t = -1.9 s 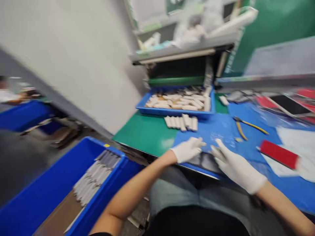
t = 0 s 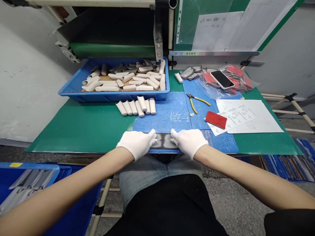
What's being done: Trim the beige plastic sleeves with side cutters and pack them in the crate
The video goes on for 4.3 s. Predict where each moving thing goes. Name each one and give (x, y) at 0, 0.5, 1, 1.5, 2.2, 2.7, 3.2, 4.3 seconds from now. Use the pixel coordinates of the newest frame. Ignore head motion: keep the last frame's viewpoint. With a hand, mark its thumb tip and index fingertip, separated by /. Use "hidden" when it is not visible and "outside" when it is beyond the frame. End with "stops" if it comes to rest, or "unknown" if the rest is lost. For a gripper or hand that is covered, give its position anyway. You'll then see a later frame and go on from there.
beige plastic sleeve: (151, 138) (156, 138) (150, 145) (149, 145) (143, 136) (143, 140) (147, 137) (151, 148)
beige plastic sleeve: (175, 138) (169, 137) (175, 138) (182, 139) (187, 136) (182, 139) (180, 136) hidden
left hand: (153, 142)/(151, 137) (157, 142)/(157, 135) (149, 134)/(159, 144) (146, 134)/(157, 143) (147, 136)/(142, 135) (146, 140)/(142, 138) (149, 142)/(145, 139) (154, 152)/(154, 145)

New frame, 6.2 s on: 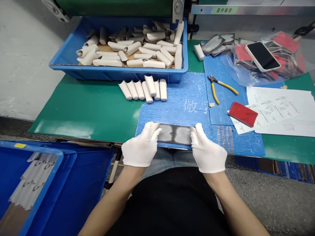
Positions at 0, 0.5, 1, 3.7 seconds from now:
beige plastic sleeve: hidden hidden (151, 133) (155, 143)
beige plastic sleeve: (195, 134) (196, 140) (196, 135) (190, 144)
right hand: (195, 140)/(198, 130) (195, 141)/(199, 129) (196, 135)/(199, 124) (190, 142)/(189, 132)

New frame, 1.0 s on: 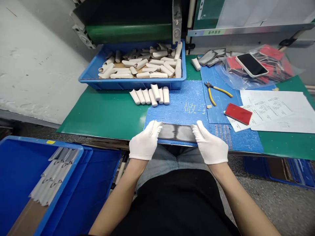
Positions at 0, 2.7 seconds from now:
beige plastic sleeve: (156, 128) (160, 138)
beige plastic sleeve: (196, 130) (191, 138)
left hand: (158, 127)/(156, 119) (164, 135)/(164, 128)
right hand: (196, 129)/(199, 120) (191, 136)/(190, 128)

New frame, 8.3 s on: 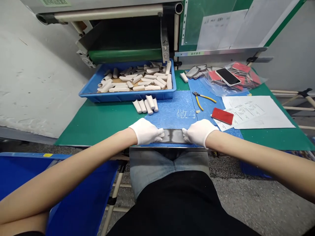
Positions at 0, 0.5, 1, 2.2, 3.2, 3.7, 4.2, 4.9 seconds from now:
beige plastic sleeve: (159, 134) (155, 136) (150, 132) (160, 136) (162, 135) (162, 134) (161, 134) (154, 135)
beige plastic sleeve: (186, 134) (187, 135) (191, 133) (179, 136) (182, 136) (179, 134) (181, 135) (186, 136)
left hand: (165, 139)/(162, 134) (158, 143)/(156, 138) (150, 135)/(147, 127) (161, 141)/(156, 137) (163, 138)/(159, 132) (159, 141)/(157, 133) stops
right hand: (180, 136)/(181, 133) (185, 140)/(185, 136) (190, 137)/(194, 133) (179, 140)/(184, 138) (183, 139)/(190, 135) (179, 140)/(179, 130) (180, 141)/(179, 130) (177, 141)/(177, 131)

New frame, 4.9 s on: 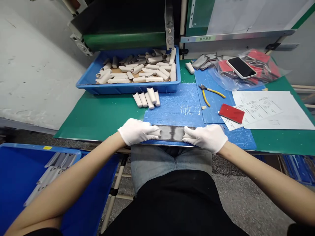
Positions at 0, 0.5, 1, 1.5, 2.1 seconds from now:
beige plastic sleeve: (155, 132) (156, 130) (164, 131) stops
beige plastic sleeve: (189, 134) (188, 131) (180, 132) stops
left hand: (161, 138)/(160, 129) (154, 135)/(157, 128) (161, 136)/(163, 129) stops
right hand: (180, 139)/(180, 127) (192, 134)/(193, 130) (180, 138)/(180, 128) (182, 139)/(182, 130) (182, 140)/(181, 131)

